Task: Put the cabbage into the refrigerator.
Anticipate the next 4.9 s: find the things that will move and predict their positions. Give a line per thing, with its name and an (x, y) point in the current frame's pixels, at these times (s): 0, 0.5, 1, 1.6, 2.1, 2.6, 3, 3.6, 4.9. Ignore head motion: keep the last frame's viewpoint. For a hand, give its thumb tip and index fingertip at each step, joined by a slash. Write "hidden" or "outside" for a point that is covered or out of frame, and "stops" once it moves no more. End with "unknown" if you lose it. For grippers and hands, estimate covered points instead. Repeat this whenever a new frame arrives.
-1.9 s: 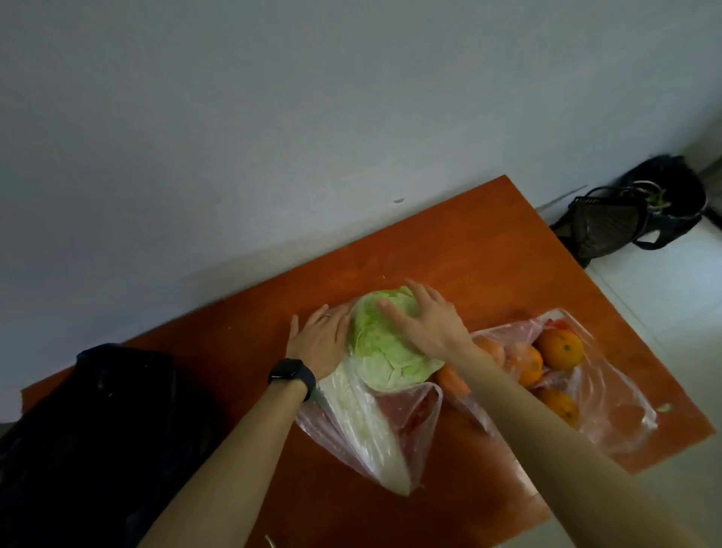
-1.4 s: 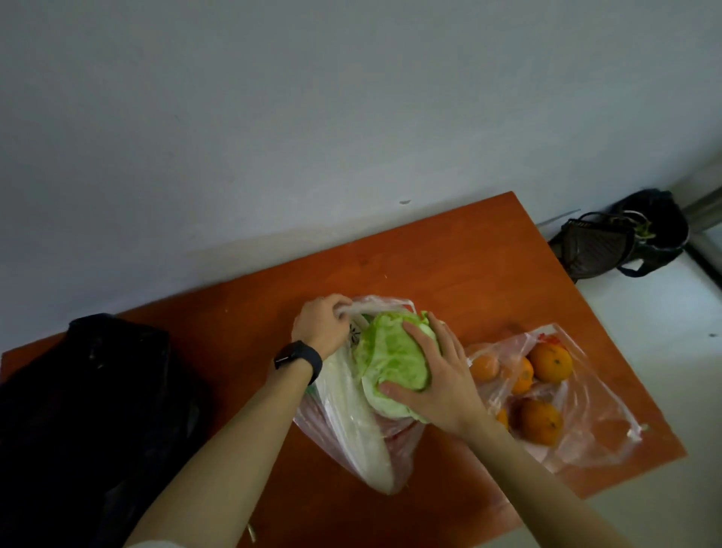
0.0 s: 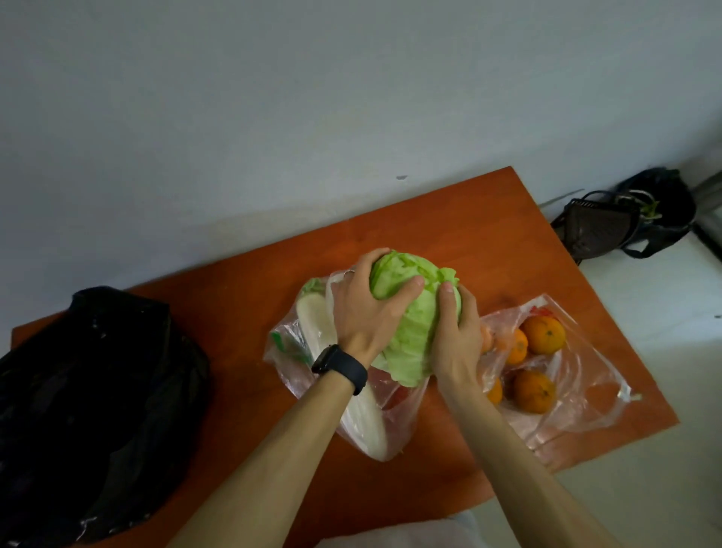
green cabbage: (412, 314) (590, 491) hidden hidden hidden hidden hidden hidden hidden
left hand: (422, 277)/(393, 251) outside/(693, 220) unknown
right hand: (454, 285)/(452, 278) (687, 360)/(586, 296) unknown

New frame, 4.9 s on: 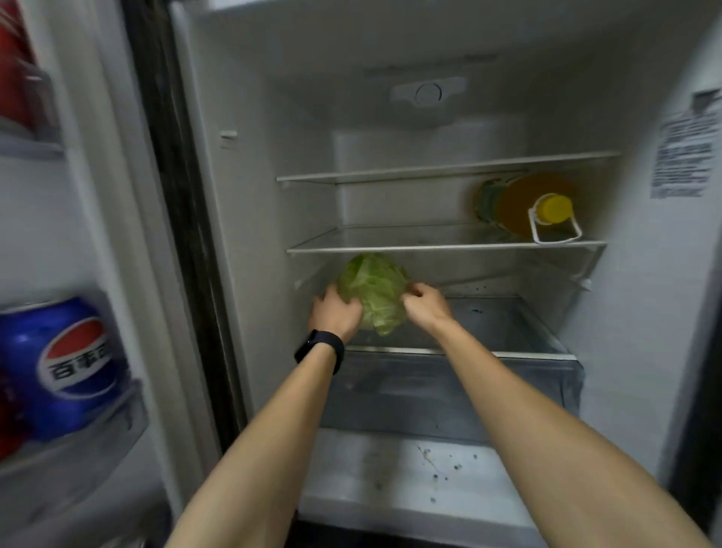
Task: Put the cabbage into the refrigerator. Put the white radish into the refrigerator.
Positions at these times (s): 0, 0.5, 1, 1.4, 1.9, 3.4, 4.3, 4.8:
left hand: (354, 299)/(341, 288) outside unknown
right hand: (402, 299)/(400, 294) outside unknown

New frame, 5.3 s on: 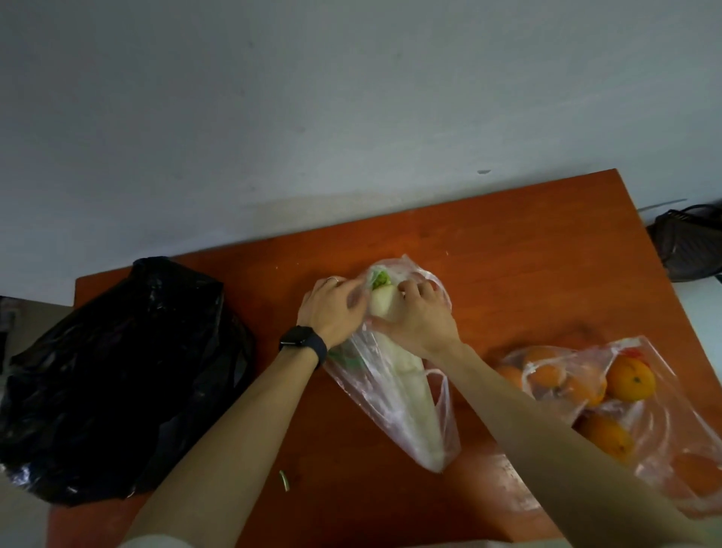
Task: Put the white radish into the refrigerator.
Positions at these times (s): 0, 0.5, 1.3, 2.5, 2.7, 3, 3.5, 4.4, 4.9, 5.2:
white radish: (408, 373) (413, 373) (491, 426) hidden hidden hidden hidden hidden hidden hidden
left hand: (363, 291)/(363, 273) (357, 300)/(368, 275) (486, 458)/(495, 366) unknown
right hand: (365, 320)/(401, 288) (377, 320)/(396, 308) (492, 436)/(541, 382) unknown

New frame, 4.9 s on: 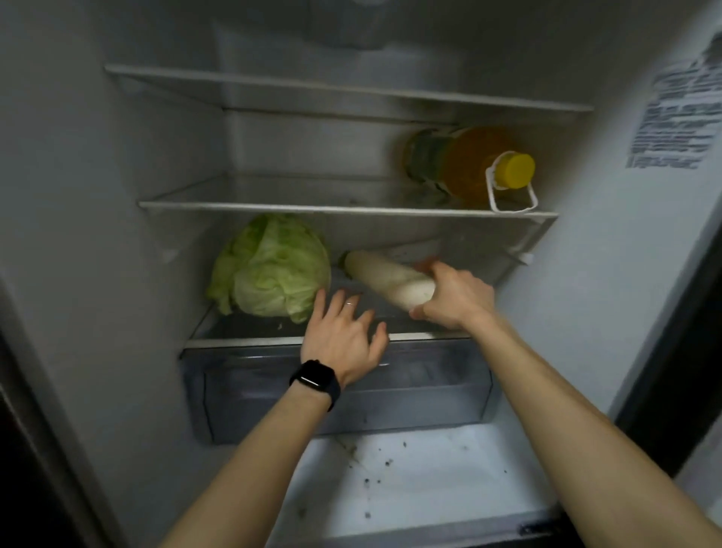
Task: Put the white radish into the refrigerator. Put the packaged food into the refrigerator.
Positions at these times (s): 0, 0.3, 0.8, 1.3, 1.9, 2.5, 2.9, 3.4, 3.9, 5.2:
white radish: (391, 280) (399, 285) (398, 279) (425, 282) (425, 282) hidden hidden hidden hidden hidden
left hand: (377, 330)/(362, 329) (377, 328)/(360, 329) (377, 328)/(362, 326) (375, 331)/(358, 334) outside/(379, 493) unknown
right hand: (408, 312)/(420, 267) (416, 315)/(435, 277) (424, 306)/(439, 275) (460, 352)/(464, 334) outside unknown

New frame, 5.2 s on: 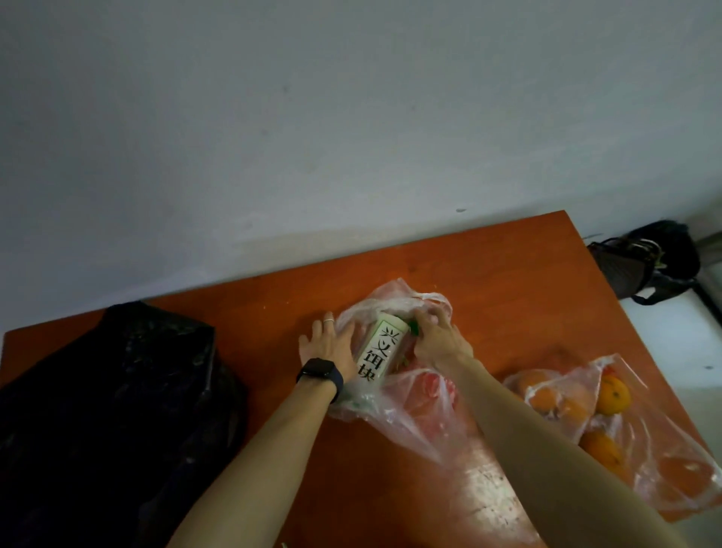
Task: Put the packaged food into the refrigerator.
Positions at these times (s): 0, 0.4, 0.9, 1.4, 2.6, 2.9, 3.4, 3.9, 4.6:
green and white food package: (379, 353) (379, 352) (371, 352) (388, 385) outside outside outside (624, 527) hidden
translucent pinkish plastic bag: (400, 379) (402, 382) (387, 371) (393, 384) outside outside (452, 514) (367, 409) hidden
left hand: (354, 363)/(353, 319) (372, 318)/(370, 301) (342, 313)/(368, 299) (334, 327)/(351, 314) outside outside (540, 486)/(496, 368) (390, 405)/(379, 371) unknown
right hand: (419, 338)/(411, 313) (395, 327)/(411, 314) (358, 343)/(399, 313) (375, 383)/(401, 334) outside outside outside (639, 520)/(656, 496) unknown

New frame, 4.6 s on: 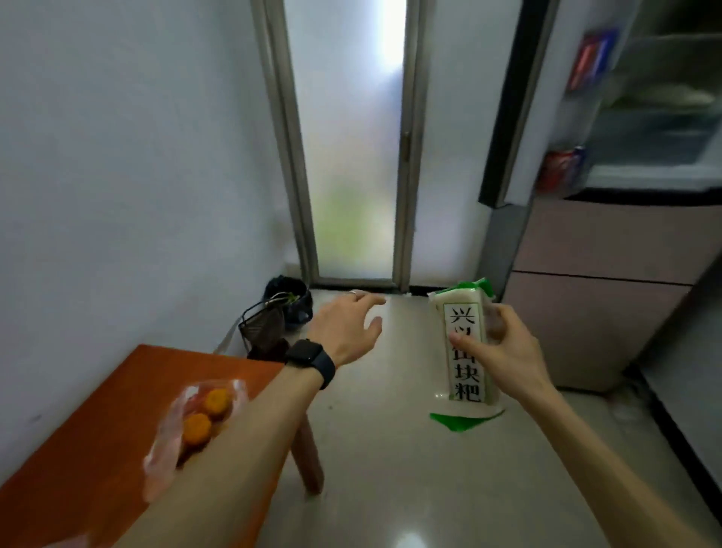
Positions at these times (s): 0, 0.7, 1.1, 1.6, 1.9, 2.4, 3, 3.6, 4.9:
green and white food package: (465, 353) outside outside outside outside outside outside outside outside
left hand: (381, 314)/(383, 296) outside outside outside outside outside outside outside (620, 109)/(608, 112)
right hand: (452, 333)/(476, 308) outside outside outside outside outside outside outside (656, 111)/(650, 118)

